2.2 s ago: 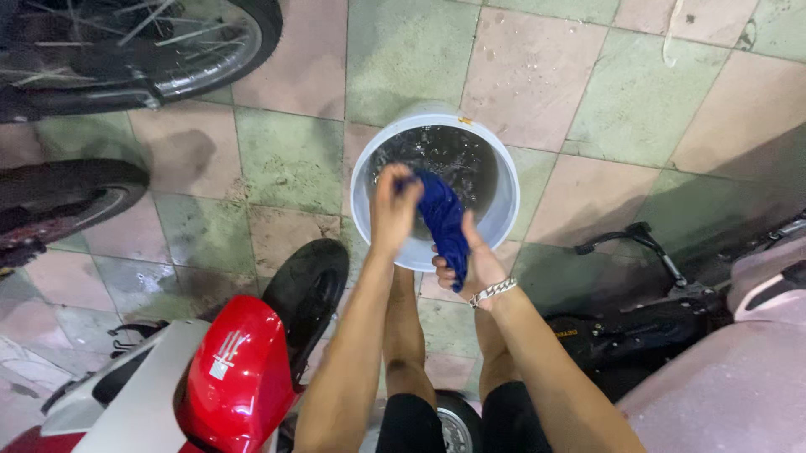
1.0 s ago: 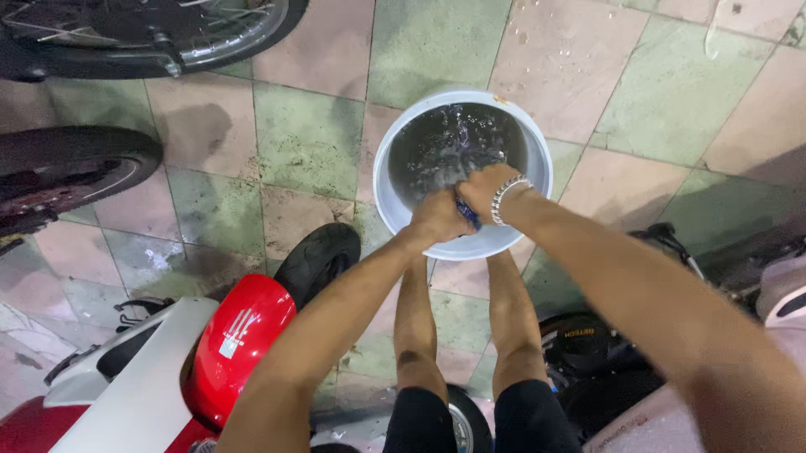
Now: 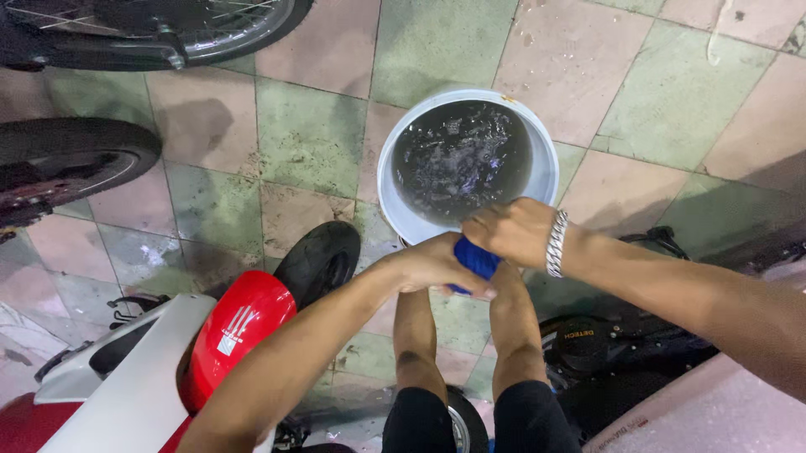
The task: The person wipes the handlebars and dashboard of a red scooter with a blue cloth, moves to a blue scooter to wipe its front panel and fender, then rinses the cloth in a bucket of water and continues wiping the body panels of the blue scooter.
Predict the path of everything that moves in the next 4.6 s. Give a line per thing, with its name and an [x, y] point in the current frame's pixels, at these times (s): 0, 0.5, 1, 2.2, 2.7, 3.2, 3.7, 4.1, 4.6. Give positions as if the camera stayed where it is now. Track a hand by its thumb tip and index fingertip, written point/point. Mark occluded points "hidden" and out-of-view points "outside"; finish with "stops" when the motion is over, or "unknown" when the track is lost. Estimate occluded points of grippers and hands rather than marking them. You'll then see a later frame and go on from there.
blue cloth: [475, 259] [464, 194] [435, 210] outside outside outside outside outside outside
left hand: [488, 297]/[486, 275] [461, 206]/[454, 194] [462, 240]/[451, 233] outside outside outside outside outside outside
right hand: [484, 236]/[459, 217] [477, 204]/[479, 188] [481, 188]/[503, 158] outside outside outside outside outside outside

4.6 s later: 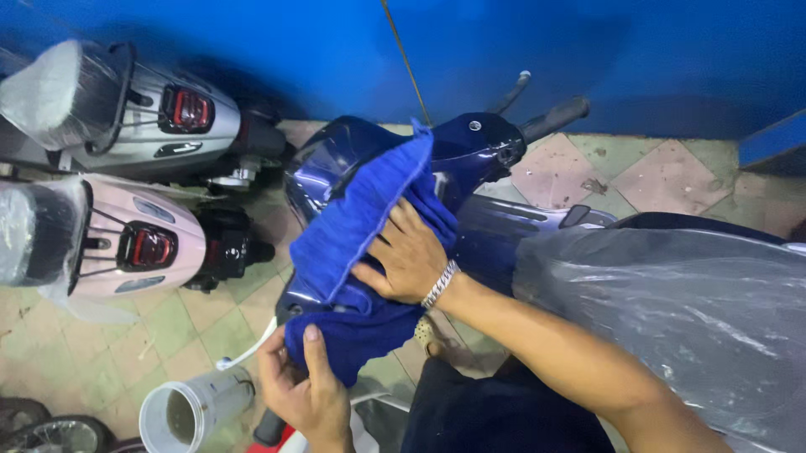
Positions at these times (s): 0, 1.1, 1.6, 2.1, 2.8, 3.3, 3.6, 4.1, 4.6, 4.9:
blue cloth: [363, 245] [479, 213] [520, 313] outside [711, 443] [602, 378] [673, 413] outside outside outside
left hand: [310, 329]/[298, 328] [436, 300]/[431, 290] [516, 330]/[512, 312] outside [697, 446]/[710, 441] [575, 404]/[577, 397] [637, 440]/[640, 435] outside outside outside
right hand: [353, 267]/[348, 227] [494, 154]/[497, 127] [528, 278]/[513, 276] outside [640, 380]/[668, 380] [560, 351]/[565, 350] [626, 392]/[644, 393] outside outside outside

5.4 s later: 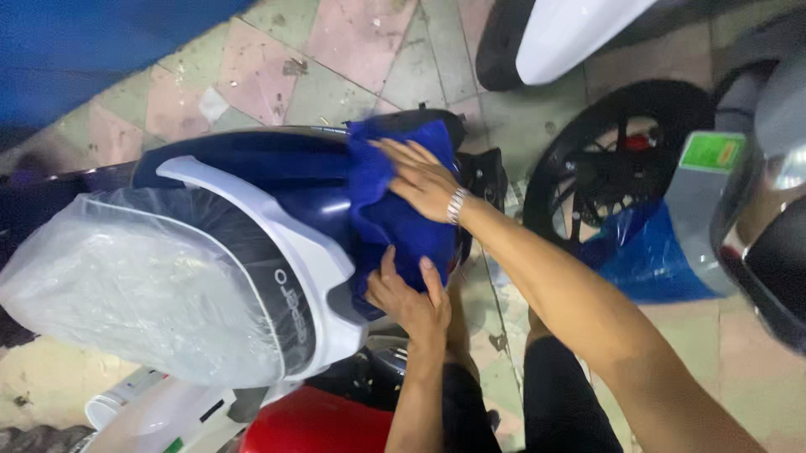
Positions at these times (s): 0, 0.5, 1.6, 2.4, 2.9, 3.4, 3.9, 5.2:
blue cloth: [397, 208] [437, 237] [429, 297] [407, 287] [396, 246] [367, 243] [414, 242] [387, 231]
left hand: [425, 261]/[391, 249] [440, 291]/[399, 291] [421, 294]/[386, 290] [378, 278]/[360, 271] [369, 272]/[355, 265] [332, 253]/[315, 255] [419, 248]/[403, 245] [377, 226]/[384, 217]
right hand: [394, 186]/[376, 147] [445, 191]/[434, 162] [430, 303]/[460, 259] [411, 297]/[399, 292] [420, 228]/[418, 223] [395, 236]/[384, 232] [441, 228]/[440, 215] [386, 273]/[368, 264]

